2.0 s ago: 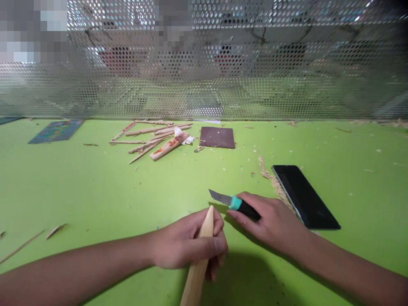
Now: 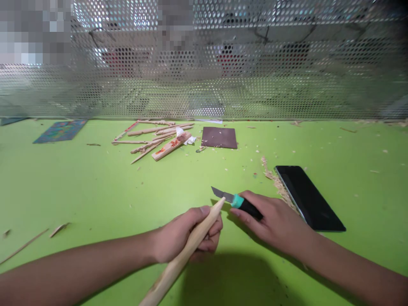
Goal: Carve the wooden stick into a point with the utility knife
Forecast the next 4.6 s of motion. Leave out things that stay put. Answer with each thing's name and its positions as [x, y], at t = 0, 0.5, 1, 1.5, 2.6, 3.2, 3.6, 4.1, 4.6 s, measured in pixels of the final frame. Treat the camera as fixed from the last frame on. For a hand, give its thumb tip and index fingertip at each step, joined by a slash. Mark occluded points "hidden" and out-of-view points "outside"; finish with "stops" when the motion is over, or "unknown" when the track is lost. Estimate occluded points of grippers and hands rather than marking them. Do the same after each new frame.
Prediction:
pale pointed wooden stick: [181, 259] [181, 262] [182, 263] [183, 264] [183, 267] [184, 271] [187, 272] [186, 267] [184, 269]
black and teal utility knife: [238, 202] [237, 202] [239, 199] [240, 197] [237, 215] [239, 209] [240, 202] [237, 218] [241, 203]
left hand: [215, 205]/[211, 235] [225, 221]/[223, 223] [235, 235]/[217, 238] [236, 232]/[217, 239] [231, 222]/[213, 247] [237, 224]/[215, 246] [232, 216]/[214, 249] [237, 230]/[216, 249] [230, 225]/[209, 252]
right hand: [230, 209]/[242, 214] [231, 210]/[240, 212] [231, 205]/[243, 212] [232, 203]/[245, 211] [233, 227]/[234, 213] [234, 219]/[236, 211] [237, 212]/[239, 202] [232, 228]/[232, 216] [235, 215]/[235, 202]

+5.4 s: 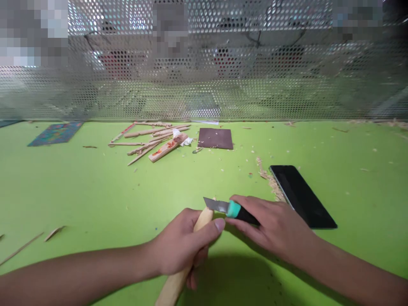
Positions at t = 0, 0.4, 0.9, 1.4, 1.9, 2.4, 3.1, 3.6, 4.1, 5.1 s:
pale pointed wooden stick: [180, 271] [182, 269] [181, 269] [182, 268] [186, 267] [179, 279] outside outside outside outside
black and teal utility knife: [233, 210] [235, 198] [234, 199] [232, 209] [233, 207] [229, 203] [232, 290] [212, 304] outside [228, 299]
left hand: [226, 222]/[206, 249] [225, 223]/[204, 255] [228, 225]/[205, 255] [227, 224]/[213, 236] [220, 226]/[216, 230] [207, 203]/[212, 226] outside/[185, 288] outside outside outside
right hand: [229, 221]/[229, 205] [228, 206]/[235, 205] [228, 206]/[238, 208] [225, 217]/[235, 218] [226, 215]/[236, 216] [220, 212]/[231, 212] outside/[220, 273] outside/[204, 279] outside/[202, 278] outside/[220, 272]

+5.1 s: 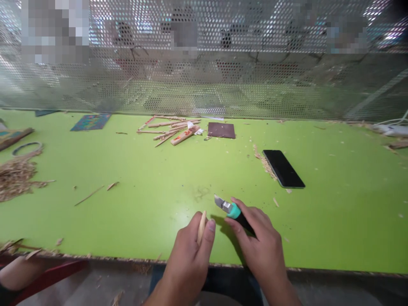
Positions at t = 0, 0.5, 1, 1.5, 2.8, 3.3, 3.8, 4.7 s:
pale pointed wooden stick: [194, 259] [191, 265] [192, 266] [189, 268] [191, 264] stops
black and teal utility knife: [234, 212] [226, 217] [224, 222] [232, 214] [235, 212] [223, 222] [231, 215] [223, 222]
left hand: [214, 219]/[208, 240] [217, 221]/[213, 237] [218, 219]/[214, 237] [216, 218]/[207, 252] [219, 216]/[210, 248] [218, 221]/[216, 233] [211, 217]/[212, 239] [212, 219]/[210, 232]
right hand: [228, 218]/[229, 201] [221, 224]/[221, 204] [219, 230]/[218, 210] [227, 220]/[226, 203] [229, 219]/[231, 202] [218, 230]/[216, 211] [224, 221]/[226, 204] [218, 230]/[216, 210]

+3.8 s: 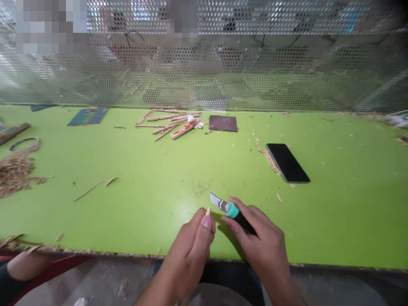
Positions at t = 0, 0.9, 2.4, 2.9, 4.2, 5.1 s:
black and teal utility knife: [233, 211] [224, 218] [219, 225] [232, 210] [233, 206] [219, 226]
left hand: [212, 213]/[213, 235] [213, 216]/[211, 228] [221, 227]/[204, 237] [217, 220]/[204, 238] [221, 223]/[209, 239] [212, 229]/[214, 235]
right hand: [225, 217]/[227, 200] [219, 226]/[217, 205] [215, 233]/[210, 213] [225, 215]/[227, 198] [226, 215]/[226, 198] [215, 233]/[213, 216]

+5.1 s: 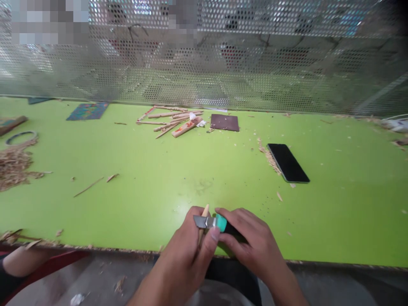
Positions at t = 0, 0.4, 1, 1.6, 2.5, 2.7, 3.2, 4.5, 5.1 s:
black and teal utility knife: [221, 224] [221, 226] [221, 217] [219, 220] [220, 220] [219, 221] [231, 204] [233, 204] [226, 216]
left hand: [215, 226]/[216, 232] [216, 231]/[216, 229] [208, 218]/[208, 230] [210, 219]/[207, 228] [215, 225]/[205, 225] [210, 221]/[207, 223] [210, 217]/[208, 228] [203, 205]/[217, 221] [211, 215]/[206, 235]
right hand: [217, 230]/[214, 214] [215, 235]/[213, 215] [217, 222]/[216, 206] [213, 229]/[211, 210] [217, 229]/[214, 211] [214, 232]/[212, 210] [227, 210]/[227, 195] [229, 210]/[227, 197] [223, 224]/[219, 205]

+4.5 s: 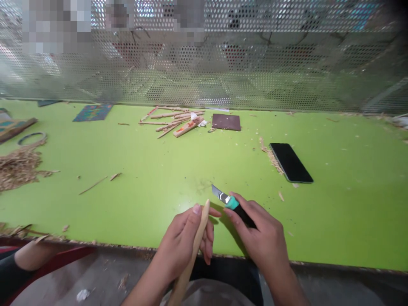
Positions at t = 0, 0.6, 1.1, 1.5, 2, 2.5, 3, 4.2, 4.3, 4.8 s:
pale pointed wooden stick: [191, 258] [185, 261] [183, 261] [182, 261] [178, 261] [178, 263] [176, 264] [177, 261] [179, 264] [174, 265]
black and teal utility knife: [233, 203] [225, 215] [220, 221] [230, 208] [217, 226] [236, 204] [216, 232] [218, 225] [231, 207] [217, 231]
left hand: [202, 204]/[217, 220] [209, 214]/[206, 234] [226, 228]/[210, 233] [217, 214]/[205, 234] [227, 247]/[206, 233] [226, 232]/[205, 240] [228, 257]/[208, 237] [229, 236]/[207, 236] [224, 227]/[204, 238] [228, 254]/[206, 240]
right hand: [228, 209]/[227, 196] [222, 223]/[218, 204] [217, 230]/[212, 210] [226, 216]/[226, 199] [216, 234]/[211, 214] [228, 214]/[229, 198] [216, 240]/[209, 218] [218, 231]/[213, 210] [225, 217]/[224, 199] [217, 240]/[209, 217]

